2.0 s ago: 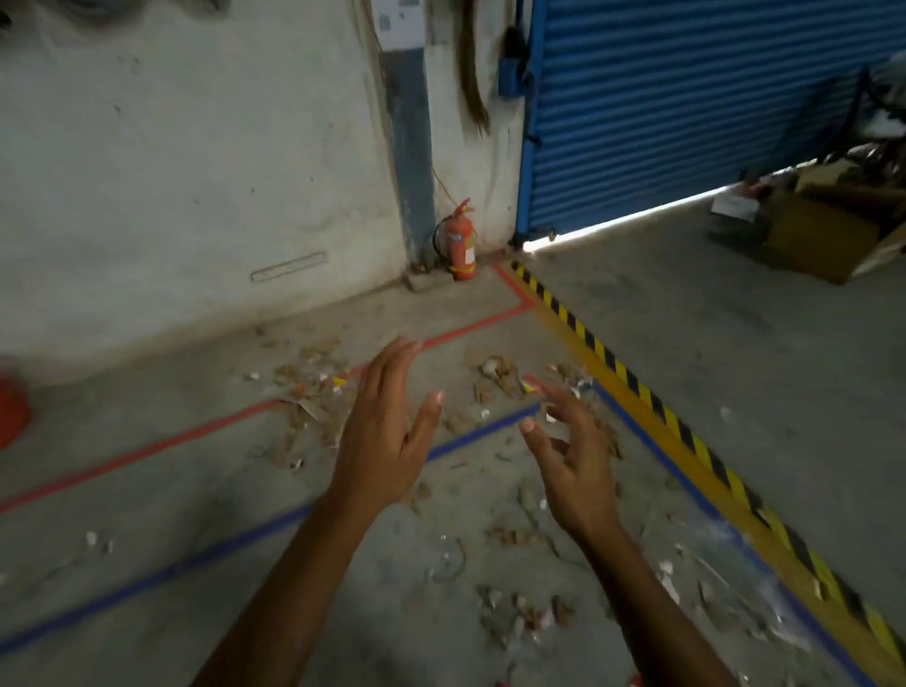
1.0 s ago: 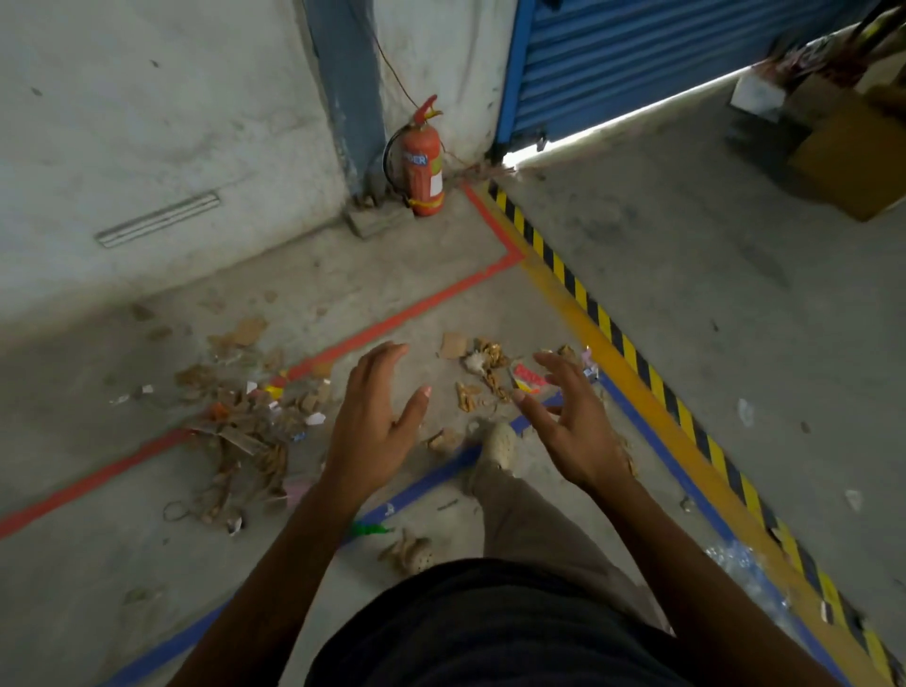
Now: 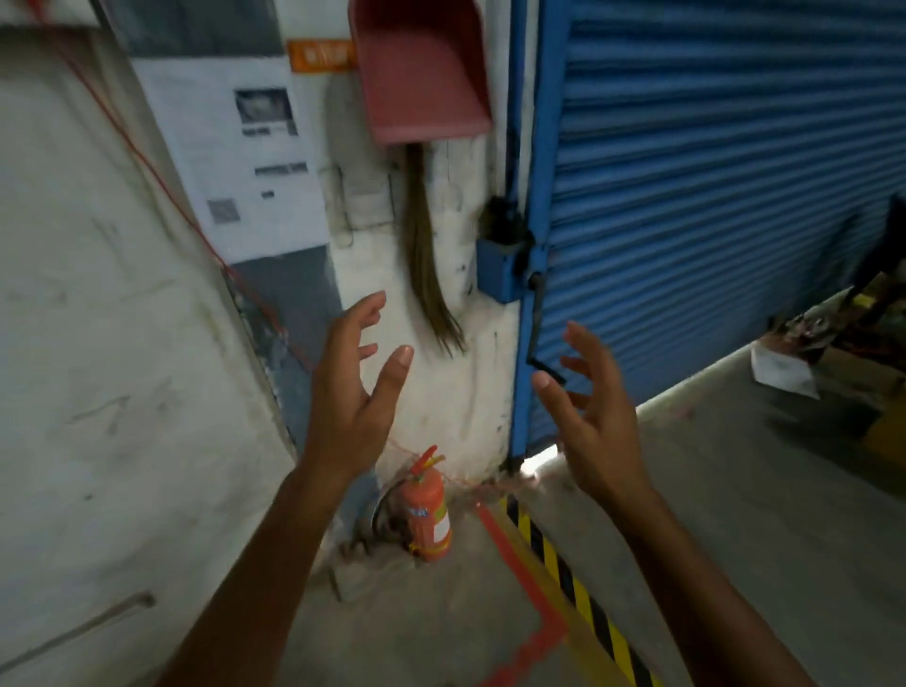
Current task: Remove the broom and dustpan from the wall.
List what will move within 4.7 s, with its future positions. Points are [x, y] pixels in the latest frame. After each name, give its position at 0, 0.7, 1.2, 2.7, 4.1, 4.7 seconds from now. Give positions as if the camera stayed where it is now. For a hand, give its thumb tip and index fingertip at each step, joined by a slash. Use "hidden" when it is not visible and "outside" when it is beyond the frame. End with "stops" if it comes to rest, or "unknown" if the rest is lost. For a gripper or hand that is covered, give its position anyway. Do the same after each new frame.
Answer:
red plastic dustpan: [420, 68] [420, 68] [409, 46] outside [382, 222] [531, 551]
grass broom with green handle: [422, 212] [422, 212] [422, 212] outside [333, 265] [390, 473]
left hand: [398, 344]/[381, 298] outside outside outside [403, 50]/[406, 37] [552, 438]/[536, 461]
right hand: [545, 376]/[567, 323] outside outside outside [433, 90]/[420, 105] [511, 354]/[524, 358]

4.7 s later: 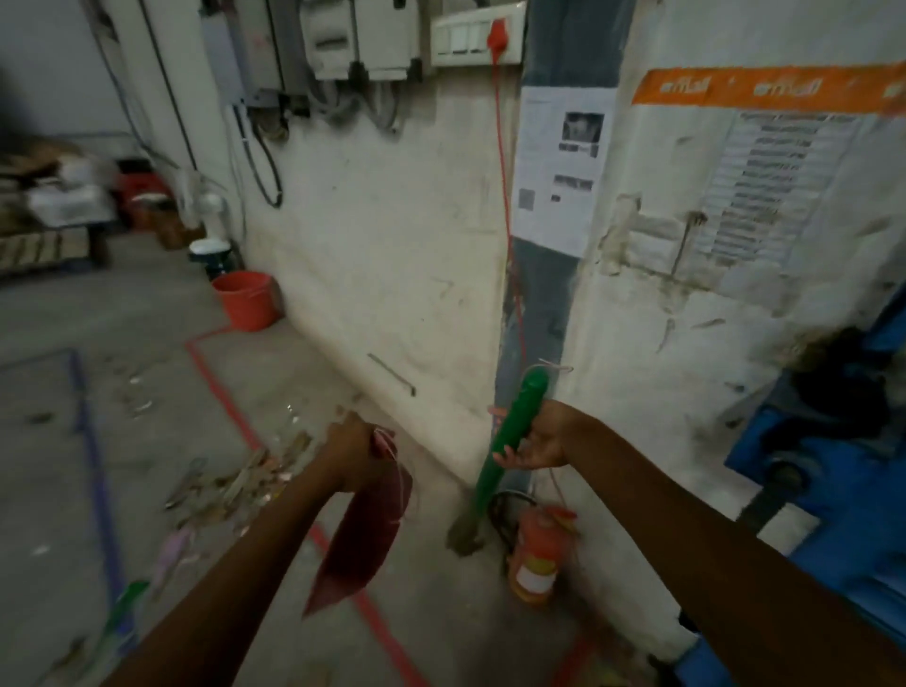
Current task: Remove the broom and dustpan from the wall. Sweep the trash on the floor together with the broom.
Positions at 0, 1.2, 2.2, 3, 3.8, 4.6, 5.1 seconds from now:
red plastic dustpan: [362, 531] outside outside outside outside outside outside
grass broom with green handle: [495, 465] [391, 668] [282, 685] outside outside outside [381, 619]
crumpled brown paper ball: hidden hidden outside outside outside outside [264, 617]
red and yellow wrapper: hidden hidden outside outside outside outside [238, 623]
left hand: [389, 462]/[380, 465] outside outside outside outside outside outside
right hand: [492, 415]/[489, 426] outside outside outside outside outside [366, 632]/[376, 632]

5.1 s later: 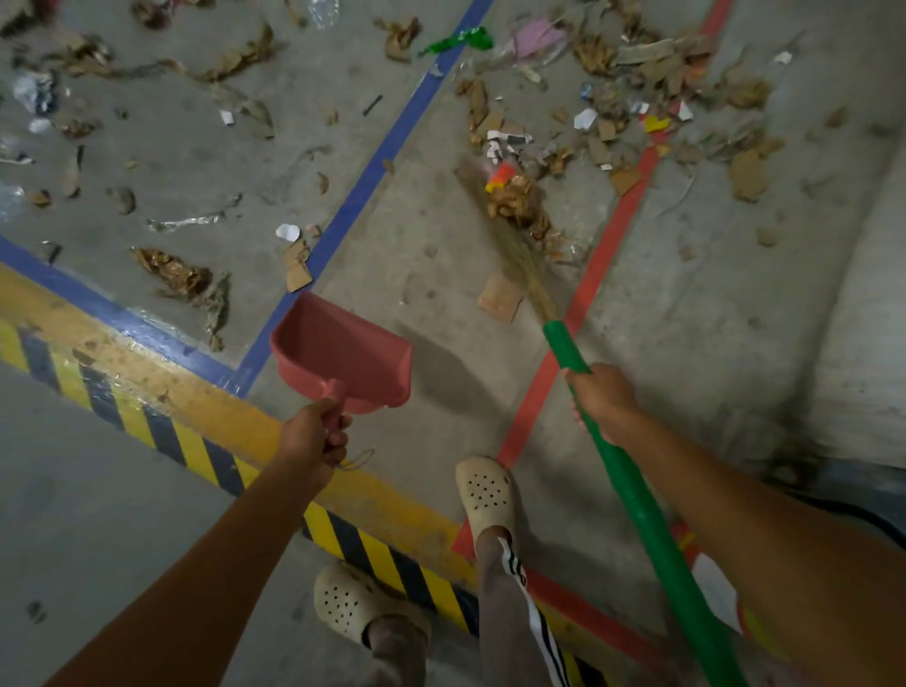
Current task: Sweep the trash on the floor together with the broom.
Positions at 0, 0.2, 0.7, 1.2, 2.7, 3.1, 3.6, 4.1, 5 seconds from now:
red plastic dustpan: [341, 356] [311, 356] [106, 494] outside outside outside outside outside [181, 334]
grass broom with green handle: [572, 361] [534, 354] [328, 457] [129, 522] [58, 556] outside [98, 549] [198, 477] [418, 350]
crumpled brown paper ball: [518, 205] [511, 181] [249, 306] outside [257, 180] stops
red and yellow wrapper: [500, 177] [523, 147] [520, 167] stops
left hand: [336, 402]/[343, 401] [308, 409]/[318, 407] [133, 539]/[130, 552] outside outside outside outside outside [178, 392]/[178, 399]
right hand: [565, 372]/[570, 389] [532, 376]/[532, 392] [344, 488]/[356, 493] [143, 547]/[168, 541] [69, 576]/[98, 565] outside [105, 561]/[128, 583] [206, 493]/[238, 487] [412, 363]/[430, 383]

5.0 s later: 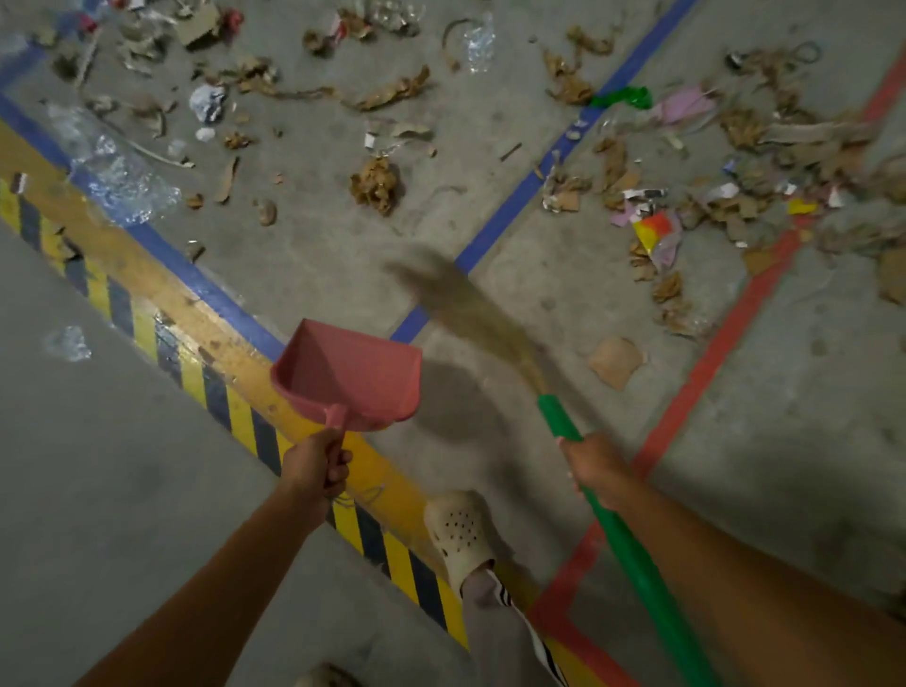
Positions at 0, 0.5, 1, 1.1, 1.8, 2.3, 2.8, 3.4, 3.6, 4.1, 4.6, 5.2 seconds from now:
red plastic dustpan: [348, 377] [263, 361] [89, 479] [67, 479] outside outside outside outside outside [100, 322] [208, 245] [146, 213]
grass broom with green handle: [562, 425] [444, 375] [342, 379] [325, 349] [95, 454] outside [15, 469] [135, 461] [217, 435] [302, 253] [453, 239] [334, 219]
crumpled brown paper ball: [375, 184] [375, 184] [375, 184] [387, 182] [464, 162] [464, 162] [464, 162] [464, 162] [464, 162] [464, 162] [481, 156] [572, 177]
small clear plastic scrap: [68, 343] [68, 343] [68, 343] [68, 343] [68, 343] [68, 343] [68, 343] [161, 364] [193, 371] hidden hidden hidden
left hand: [337, 434]/[339, 443] [290, 435]/[289, 441] [126, 518]/[126, 542] [106, 524]/[102, 546] outside outside outside outside outside/[11, 538] [117, 369]/[109, 386] [211, 289]/[201, 308] [159, 258]/[149, 280]
right hand: [556, 439]/[569, 461] [442, 410]/[461, 419] [342, 397]/[355, 411] [326, 371]/[329, 394] [105, 474]/[123, 477] outside/[6, 502] [17, 490]/[34, 497] [147, 487]/[164, 485] [225, 460]/[240, 467] [296, 277]/[315, 296] [443, 254]/[445, 279] [329, 246]/[345, 269]

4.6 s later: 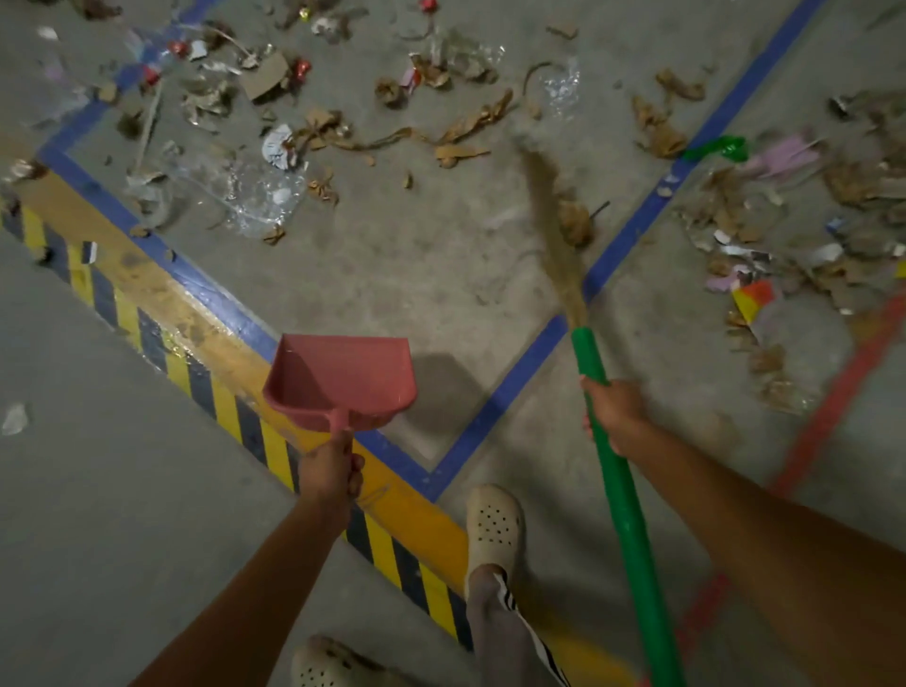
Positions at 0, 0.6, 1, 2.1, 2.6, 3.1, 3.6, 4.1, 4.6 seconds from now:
red plastic dustpan: [341, 381] [281, 354] [57, 450] outside outside [18, 229] outside outside outside
grass broom with green handle: [590, 361] [483, 362] [234, 419] [63, 387] [206, 308] [250, 173] [76, 208] outside [85, 237]
crumpled brown paper ball: [573, 222] [677, 251] [677, 251] hidden hidden hidden hidden hidden hidden
crumpled white paper: [280, 146] [280, 146] [280, 146] [280, 146] [280, 146] [369, 19] [463, 38] stops
left hand: [345, 426]/[343, 456] [295, 400]/[293, 433] [89, 490]/[93, 523] outside outside [43, 284]/[32, 295] outside outside outside
right hand: [581, 378]/[582, 404] [481, 394]/[498, 419] [235, 452]/[268, 456] [42, 415]/[110, 429] [209, 325]/[208, 347] [243, 195]/[256, 225] [74, 232]/[104, 253] outside [81, 256]/[96, 285]

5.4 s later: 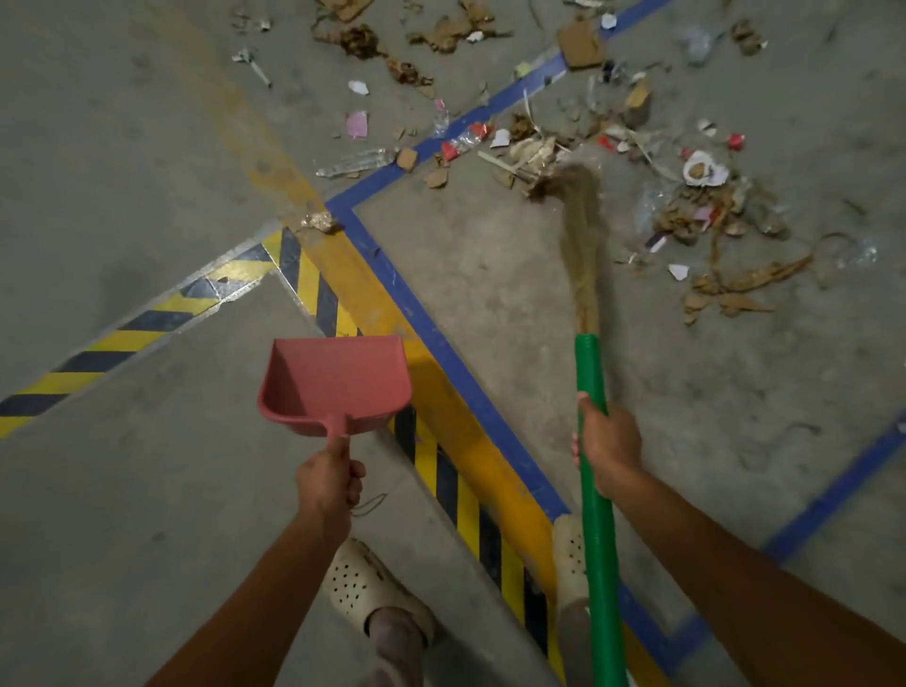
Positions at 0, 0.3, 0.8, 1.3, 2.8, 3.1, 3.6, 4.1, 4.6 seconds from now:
red plastic dustpan: [335, 382] [290, 373] [82, 375] [167, 281] [422, 94] [314, 79] [184, 87] [191, 19] [201, 10]
grass broom with green handle: [590, 371] [462, 395] [269, 369] [445, 265] [606, 160] [464, 125] [338, 144] [388, 63] [375, 77]
left hand: [341, 426]/[351, 454] [303, 421]/[309, 446] [100, 417]/[115, 450] [183, 326]/[184, 345] [407, 143]/[404, 157] [310, 130]/[304, 139] [184, 128]/[174, 138] [189, 73]/[179, 75] [199, 56]/[187, 53]
right hand: [583, 393]/[577, 423] [458, 423]/[472, 453] [275, 400]/[289, 404] [438, 288]/[438, 298] [592, 186]/[589, 205] [461, 147]/[469, 164] [326, 154]/[340, 173] [372, 91]/[366, 105] [365, 89]/[366, 102]

